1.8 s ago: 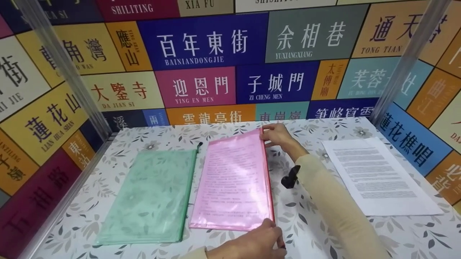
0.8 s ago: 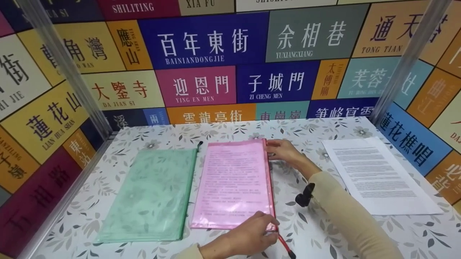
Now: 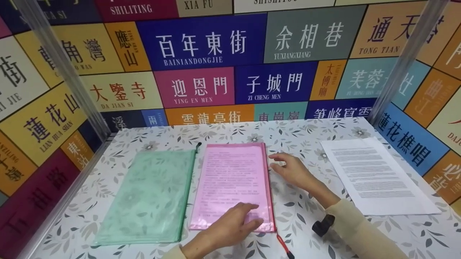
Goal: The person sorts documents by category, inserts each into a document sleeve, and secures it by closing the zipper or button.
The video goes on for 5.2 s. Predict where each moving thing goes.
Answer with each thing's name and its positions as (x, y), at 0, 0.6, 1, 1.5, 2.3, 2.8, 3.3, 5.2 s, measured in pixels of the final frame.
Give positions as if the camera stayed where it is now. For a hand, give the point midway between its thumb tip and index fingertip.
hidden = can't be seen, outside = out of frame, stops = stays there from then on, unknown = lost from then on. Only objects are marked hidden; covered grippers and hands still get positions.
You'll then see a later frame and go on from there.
left hand: (265, 209) (241, 187) (220, 181) (195, 180) (188, 177) stops
right hand: (274, 157) (291, 158) (309, 159) (333, 156) (372, 153) (394, 162) unknown

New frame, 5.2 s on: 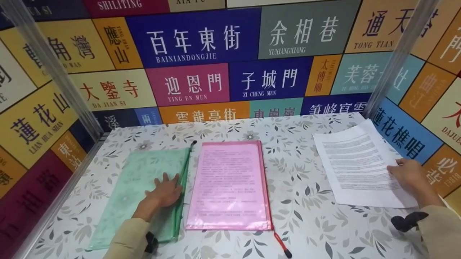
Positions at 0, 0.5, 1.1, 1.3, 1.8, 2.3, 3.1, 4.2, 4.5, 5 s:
stack of white printed papers: (362, 165) (353, 154) (337, 152) (331, 152) (318, 150) (304, 155) (282, 160) (257, 165) (249, 167) (238, 170)
right hand: (397, 162) (391, 150) unknown

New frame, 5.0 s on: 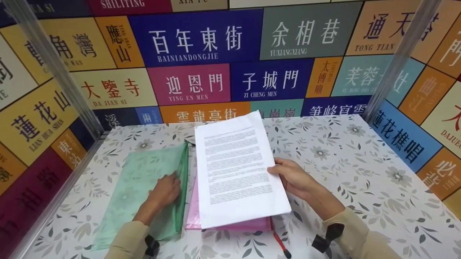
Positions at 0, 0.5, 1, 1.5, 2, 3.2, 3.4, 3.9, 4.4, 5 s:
stack of white printed papers: (238, 170) (226, 174) (219, 172) (218, 169) (218, 168) (210, 176) (208, 175) (203, 176) (199, 180) (196, 180)
right hand: (268, 162) (256, 166) (248, 167) (249, 166) (248, 167) (238, 169) (234, 168) (229, 170) (228, 163) (226, 164)

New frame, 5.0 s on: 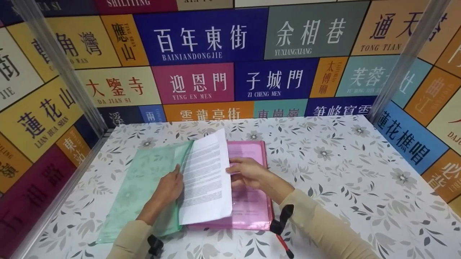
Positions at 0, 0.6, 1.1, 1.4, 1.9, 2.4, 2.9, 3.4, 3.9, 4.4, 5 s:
green zip document sleeve: (146, 190) (149, 189) (151, 189) (151, 189) (153, 188) (155, 187) (157, 186) (164, 185) (167, 185) (163, 186) (163, 186)
stack of white printed papers: (199, 178) (191, 179) (186, 181) (185, 180) (183, 180) (181, 180) (173, 181) (170, 182) (168, 183) (164, 186) (163, 185)
left hand: (183, 164) (187, 161) (189, 162) (188, 161) (191, 161) (192, 161) (191, 161) (199, 160) (200, 160) (195, 161) (192, 160)
right hand: (229, 163) (216, 166) (207, 166) (209, 165) (207, 161) (208, 160) (203, 162) (203, 161) (202, 159) (214, 148) (221, 135)

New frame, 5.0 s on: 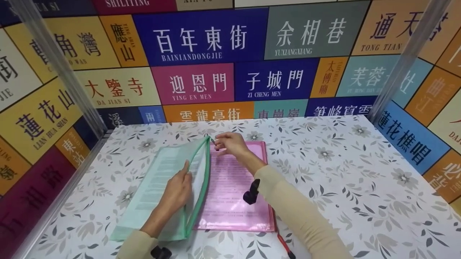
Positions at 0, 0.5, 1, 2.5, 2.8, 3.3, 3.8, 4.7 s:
left hand: (193, 162) (192, 162) (194, 164) (212, 154) (212, 152) (219, 147) (218, 146) (210, 150)
right hand: (221, 136) (218, 130) (212, 133) (209, 127) stops

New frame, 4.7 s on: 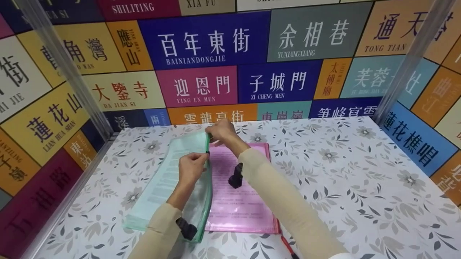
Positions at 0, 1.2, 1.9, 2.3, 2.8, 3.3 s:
green zip document sleeve: (172, 183) (182, 176) (189, 176) (188, 177) (184, 179) (178, 182)
stack of white printed papers: (172, 183) (182, 175) (189, 175) (188, 176) (184, 179) (178, 181)
left hand: (213, 152) (208, 212) (203, 250) (204, 253) (202, 234) (196, 200)
right hand: (212, 129) (219, 120) (223, 116) (222, 118) (216, 120) (213, 124)

